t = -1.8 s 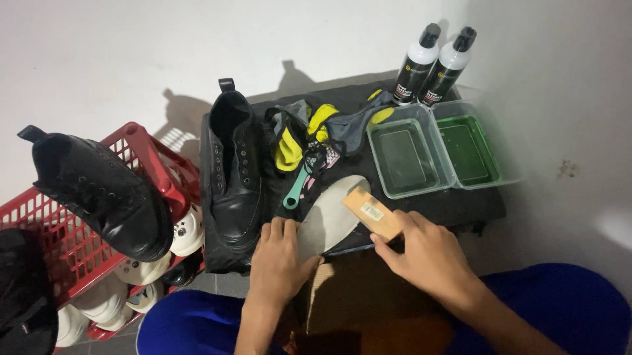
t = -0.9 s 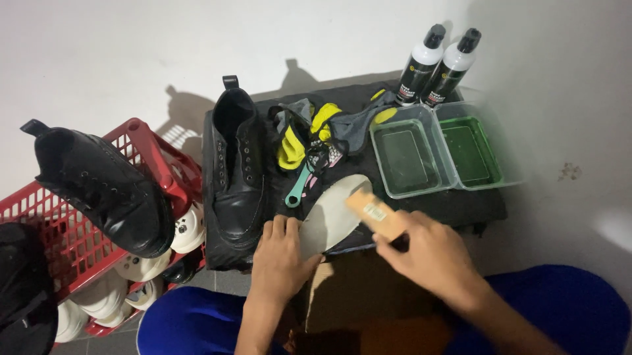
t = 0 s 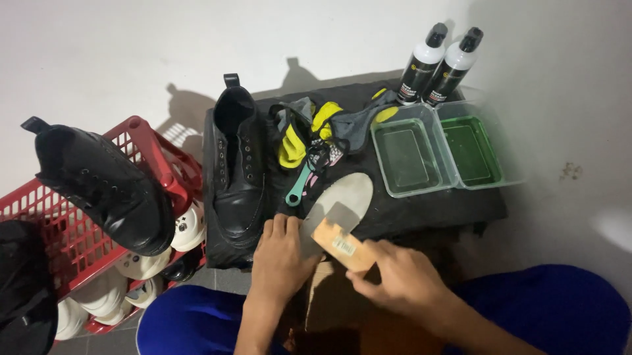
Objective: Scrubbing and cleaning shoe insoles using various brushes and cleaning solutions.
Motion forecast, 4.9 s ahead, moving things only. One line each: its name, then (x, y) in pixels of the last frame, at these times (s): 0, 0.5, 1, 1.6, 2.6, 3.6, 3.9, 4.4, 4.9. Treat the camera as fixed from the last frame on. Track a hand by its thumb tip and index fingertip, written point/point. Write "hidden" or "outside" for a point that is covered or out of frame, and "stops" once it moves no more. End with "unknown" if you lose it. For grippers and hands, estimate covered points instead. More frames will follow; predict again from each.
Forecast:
wooden scrub brush: (344, 247) (343, 242) (348, 231) (364, 194) (351, 199) (358, 194) (351, 198) (360, 193) (361, 194)
right hand: (354, 277)/(369, 262) (354, 273)/(368, 246) (358, 258)/(374, 241) (365, 221)/(388, 207) (355, 228)/(373, 212) (361, 221)/(382, 207) (357, 226)/(374, 214) (367, 219)/(385, 207) (365, 220)/(386, 205)

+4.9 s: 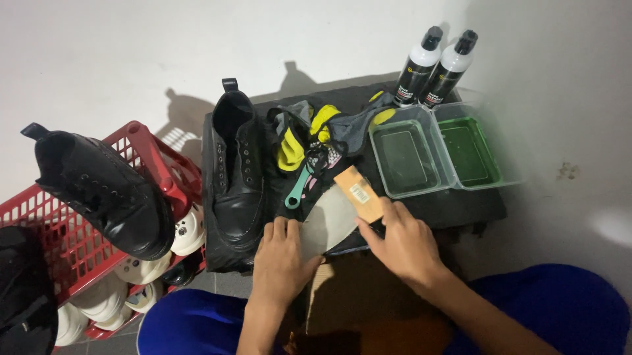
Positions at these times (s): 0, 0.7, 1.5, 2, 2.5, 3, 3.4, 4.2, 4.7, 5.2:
wooden scrub brush: (359, 194) (359, 200) (368, 195) (355, 207) (346, 217) (345, 213) (335, 227) (328, 244) (339, 230) (354, 209)
right hand: (364, 221)/(384, 205) (363, 226)/(384, 210) (369, 221)/(395, 202) (358, 238)/(378, 216) (353, 244)/(365, 227) (354, 240)/(369, 225) (348, 252)/(362, 233) (342, 273)/(351, 240) (353, 257)/(365, 236) (362, 236)/(375, 216)

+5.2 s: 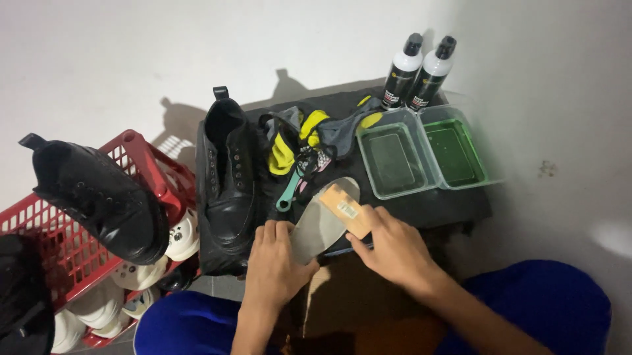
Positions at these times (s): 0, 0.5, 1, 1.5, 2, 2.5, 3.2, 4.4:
grey shoe insole: (315, 226) (304, 221) (270, 153) (282, 142) (269, 145) (252, 136) (264, 143) (264, 143)
wooden scrub brush: (347, 210) (381, 173) (380, 180) (377, 184) (365, 197) (366, 199) (354, 212) (360, 210)
black shoelace: (310, 162) (310, 162) (310, 162) (310, 162) (310, 162) (310, 162) (308, 158) (327, 163)
left hand: (310, 260)/(293, 228) (296, 266)/(272, 233) (260, 170)/(254, 164) (250, 168)/(235, 135) (271, 181)/(248, 152) (251, 170)/(240, 143) (310, 173)/(305, 164) (309, 159)/(305, 164)
right hand: (355, 236)/(367, 217) (390, 207)/(391, 181) (382, 206)/(395, 187) (383, 210)/(392, 192) (372, 225)/(382, 203) (373, 227)/(375, 206) (360, 240)/(375, 214) (351, 176)/(347, 186)

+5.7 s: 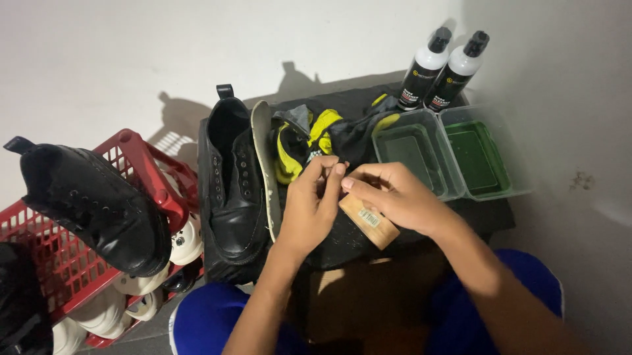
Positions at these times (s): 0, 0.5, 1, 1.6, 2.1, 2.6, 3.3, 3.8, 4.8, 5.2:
black shoelace: (339, 173) (315, 170) (336, 167) (307, 166) (321, 189) (337, 166) (333, 168) (334, 167) (319, 183) (318, 177)
left hand: (338, 167)/(349, 170) (306, 158)/(311, 160) (332, 171)/(335, 167) (318, 157)/(308, 151) (317, 168)/(313, 167) (334, 174)/(339, 160) (325, 166)/(333, 169) (333, 172)/(334, 170) (291, 154)/(293, 160) (283, 154)/(288, 161)
right hand: (348, 182)/(346, 199) (391, 138)/(389, 164) (357, 182)/(344, 176) (330, 226)/(336, 221) (327, 223)/(338, 225) (338, 170)/(337, 163) (335, 180)/(333, 173) (337, 179)/(335, 172) (338, 168)/(344, 169) (359, 136)/(359, 124)

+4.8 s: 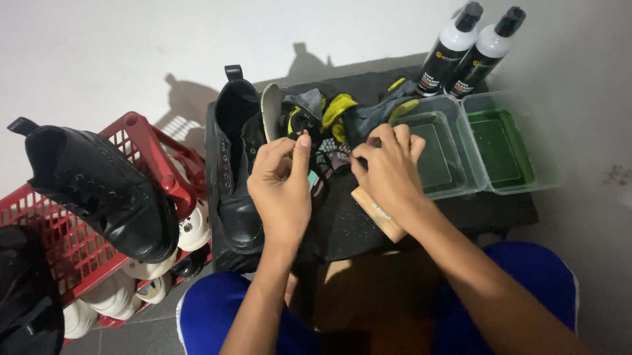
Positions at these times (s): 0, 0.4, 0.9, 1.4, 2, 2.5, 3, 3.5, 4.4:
black shoelace: (331, 172) (330, 165) (324, 168) (331, 183) (361, 175) (335, 173) (327, 183) (320, 180) (482, 201)
left hand: (302, 140)/(304, 146) (293, 140)/(298, 147) (278, 155)/(284, 152) (274, 153)/(281, 149) (288, 146)/(295, 149) (283, 161)/(285, 163) (280, 163)/(287, 162) (287, 166)/(291, 163) (292, 159)/(289, 157)
right hand: (350, 156)/(356, 157) (376, 121)/(377, 108) (345, 166)/(352, 156) (368, 178)/(368, 177) (444, 100)/(390, 141) (352, 161)/(349, 176) (347, 213)/(334, 184) (334, 186)/(335, 184) (545, 166)/(524, 129)

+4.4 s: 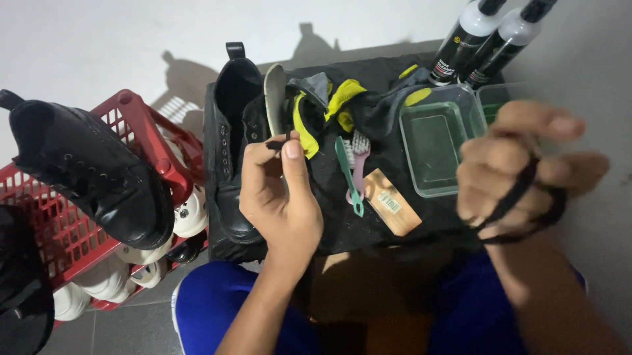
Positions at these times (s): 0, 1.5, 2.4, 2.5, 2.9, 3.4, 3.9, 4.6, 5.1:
wooden scrub brush: (392, 202) (392, 202) (392, 202) (392, 202) (392, 202) (392, 202) (372, 187) (373, 146) (366, 136)
black shoelace: (513, 205) (357, 165) (372, 199) (355, 185) (299, 157) (292, 161) (278, 163) (265, 158) (284, 164)
small pink brush: (359, 166) (359, 166) (355, 143) (357, 146) (395, 174) (340, 141) stops
left hand: (296, 151)/(293, 148) (357, 167)/(365, 175) (386, 222)/(387, 185) (368, 218)/(373, 163) (316, 163)/(325, 131) (318, 143)/(319, 168) (301, 141)/(301, 174) (277, 142)/(290, 127) (261, 136)/(303, 134)
right hand: (591, 167)/(569, 124) (400, 131)/(386, 126) (376, 168)/(358, 163) (361, 182)/(365, 170) (385, 192)/(390, 177) (356, 159)/(361, 133) (369, 208)/(381, 174) (369, 165)/(387, 134) (339, 198)/(335, 180)

